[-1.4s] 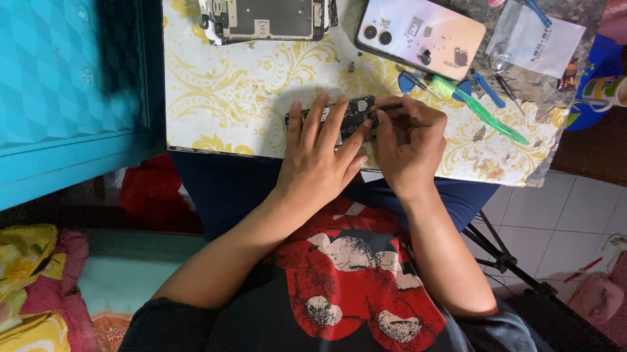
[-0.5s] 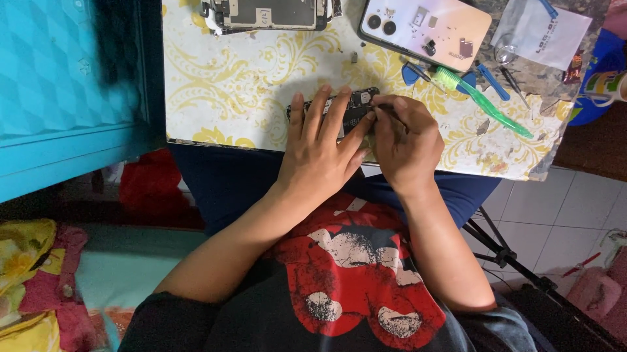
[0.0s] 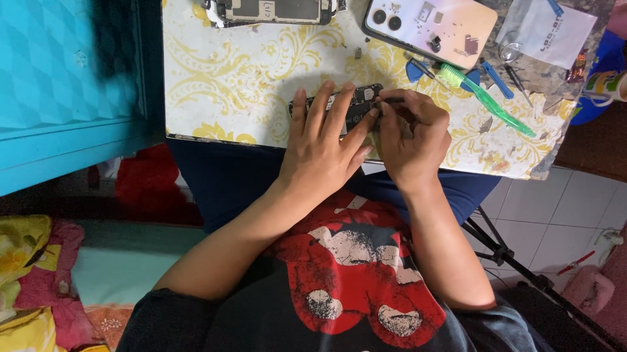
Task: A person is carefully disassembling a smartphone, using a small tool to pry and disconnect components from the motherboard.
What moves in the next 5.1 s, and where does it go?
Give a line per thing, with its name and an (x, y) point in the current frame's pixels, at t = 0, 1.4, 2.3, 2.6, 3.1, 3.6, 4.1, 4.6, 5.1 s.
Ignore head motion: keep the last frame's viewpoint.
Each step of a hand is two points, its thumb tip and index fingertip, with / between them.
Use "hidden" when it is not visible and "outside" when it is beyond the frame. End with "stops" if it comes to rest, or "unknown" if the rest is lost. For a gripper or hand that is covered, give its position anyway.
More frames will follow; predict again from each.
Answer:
opened smartphone body with exposed motherboard: (337, 110) (337, 110) (353, 110) (353, 108) (349, 112) (343, 112) stops
thin black-handled precision tool: (394, 100) (400, 98) (449, 86) (450, 87) (447, 86) (444, 84) (443, 84) (450, 84) (469, 78)
left hand: (372, 141)/(375, 112) (375, 143)/(377, 115) (375, 123)/(371, 75) (372, 123)/(374, 77) (381, 132)/(377, 115) (372, 135)/(379, 116) (371, 129)/(377, 116) (388, 125)/(383, 100) (448, 98)/(453, 80)
right hand: (385, 105)/(409, 95) (388, 105)/(418, 91) (436, 94)/(482, 76) (435, 94)/(481, 78) (439, 95)/(480, 81) (435, 92)/(476, 78) (436, 91)/(476, 76) (438, 92)/(479, 77) (453, 89)/(502, 67)

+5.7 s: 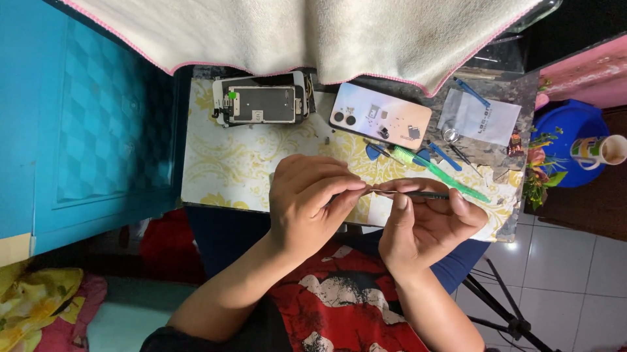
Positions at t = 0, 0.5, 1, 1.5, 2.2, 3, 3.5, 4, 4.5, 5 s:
thin black-handled precision tool: (415, 195) (413, 198) (409, 200) (407, 195) (394, 184) (359, 172) (355, 175) stops
left hand: (360, 183)/(363, 182) (364, 188)/(366, 187) (364, 188)/(367, 187) (361, 186)/(364, 186) (342, 206)/(330, 190) (333, 216)/(341, 191) stops
right hand: (404, 194)/(455, 190) (401, 200)/(450, 200) (399, 202)/(447, 209) (394, 197)/(441, 201) (386, 185)/(426, 181) (352, 178)/(369, 168) (350, 178)/(366, 171) stops

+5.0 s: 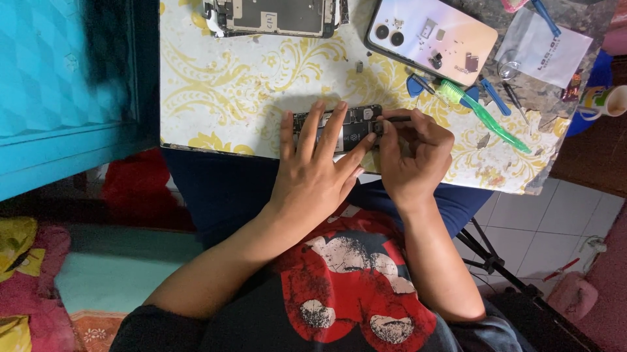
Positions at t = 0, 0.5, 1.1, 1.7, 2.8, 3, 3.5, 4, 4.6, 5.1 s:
opened smartphone body with exposed motherboard: (335, 130) (335, 130) (335, 130) (335, 130) (360, 156) (374, 142) (357, 129) (349, 130) (348, 128) (353, 134)
thin black-handled precision tool: (398, 118) (398, 117) (398, 118) (399, 118) hidden hidden hidden (416, 107) stops
left hand: (357, 168)/(372, 137) (357, 167)/(372, 137) (356, 167)/(373, 137) (357, 166)/(374, 136) (375, 174)/(377, 148) (382, 163)/(384, 134) (363, 152)/(383, 111) (369, 149)/(373, 109) (371, 146)/(369, 117) (370, 145)/(369, 116)
right hand: (392, 126)/(417, 119) (391, 124)/(417, 115) (392, 124)/(416, 118) (391, 126)/(418, 117) (394, 149)/(423, 126) (413, 134)/(442, 102) (422, 110)/(431, 88) (373, 132)/(382, 122) (374, 130)/(379, 122) (392, 125)/(396, 115)

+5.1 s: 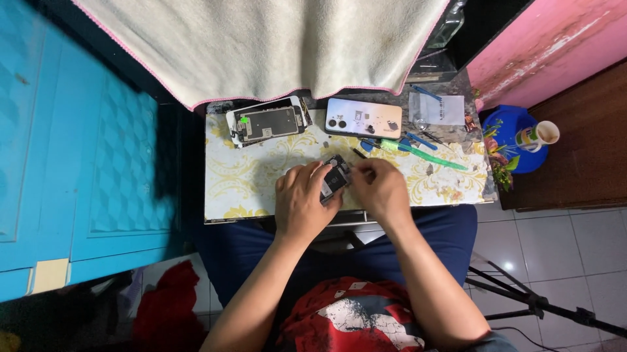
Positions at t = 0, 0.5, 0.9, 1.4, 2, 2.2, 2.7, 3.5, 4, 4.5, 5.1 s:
opened smartphone body with exposed motherboard: (326, 183) (327, 180) (325, 180) (325, 179) (324, 180) (326, 180) (332, 172) stops
thin black-handled precision tool: (362, 155) (362, 155) (362, 155) (362, 155) (362, 155) (362, 155) (362, 155) (362, 155) (361, 156) (391, 159) (376, 161)
left hand: (341, 189)/(331, 166) (339, 190)/(330, 166) (341, 189)/(329, 167) (340, 189)/(329, 164) (339, 189)/(330, 161) (341, 189)/(329, 162) (347, 174)/(348, 160) (355, 168)/(357, 162) (338, 177)/(335, 176) (356, 175)/(355, 172) (352, 173)/(348, 172)
right hand: (352, 173)/(355, 168) (362, 169)/(359, 160) (351, 176)/(345, 166) (351, 180)/(342, 169) (344, 172)/(344, 172) (348, 163)/(348, 161) (360, 162)/(358, 161) (359, 163)/(372, 150) (374, 161)/(369, 157) (380, 166)/(383, 157) (369, 162)/(376, 159)

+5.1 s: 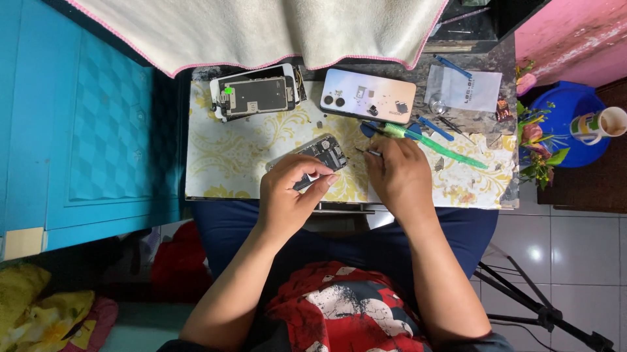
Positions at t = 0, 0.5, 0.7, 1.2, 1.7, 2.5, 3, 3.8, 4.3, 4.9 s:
thin black-handled precision tool: (376, 153) (388, 159) (394, 161) (398, 159) (391, 162) (393, 151) (394, 158) (393, 160) (384, 164) (385, 172)
small silver metal plate: hidden (344, 146) (341, 153) (344, 162) (344, 159) (346, 155) (343, 162) (344, 163) (337, 164) (338, 168)
left hand: (334, 173)/(330, 171) (341, 150)/(334, 146) (335, 154)/(329, 149) (331, 157)/(325, 151) (333, 153)/(327, 148) (325, 155)/(322, 150) (334, 159)/(333, 152) (334, 161)/(336, 156) (326, 163)/(328, 161) (327, 167)/(328, 164)
right hand: (368, 153)/(376, 151) (352, 152)/(386, 159) (351, 161)/(383, 174) (349, 169)/(386, 170) (345, 168)/(380, 174) (350, 163)/(384, 168) (349, 171)/(382, 174) (348, 173)/(382, 178) (343, 166)/(373, 181) (348, 164)/(376, 184)

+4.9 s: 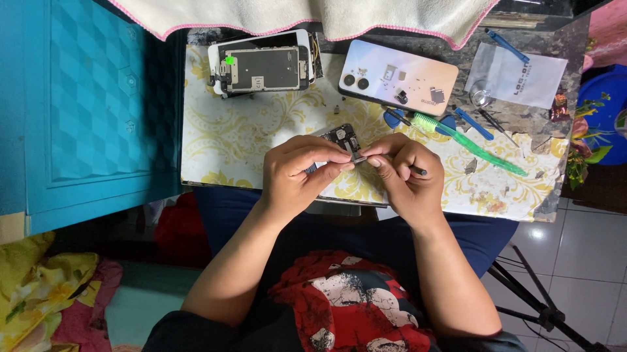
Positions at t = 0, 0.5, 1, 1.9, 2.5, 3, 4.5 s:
thin black-handled precision tool: (413, 169) (411, 175) (403, 185) (402, 189) (406, 170) (433, 183) (434, 206)
small silver metal plate: (359, 160) (357, 160) (353, 163) (351, 165) (356, 149) (365, 172) (366, 199)
left hand: (347, 161)/(349, 158) (348, 161)/(349, 158) (341, 164)/(343, 161) (335, 167)/(339, 165) (340, 152)/(337, 147) (352, 174)/(353, 169) (359, 209)/(357, 203)
right hand: (371, 156)/(401, 182) (370, 153)/(400, 183) (362, 158)/(394, 190) (360, 160)/(392, 193) (368, 148)/(398, 181) (375, 173)/(414, 195) (375, 191)/(415, 216)

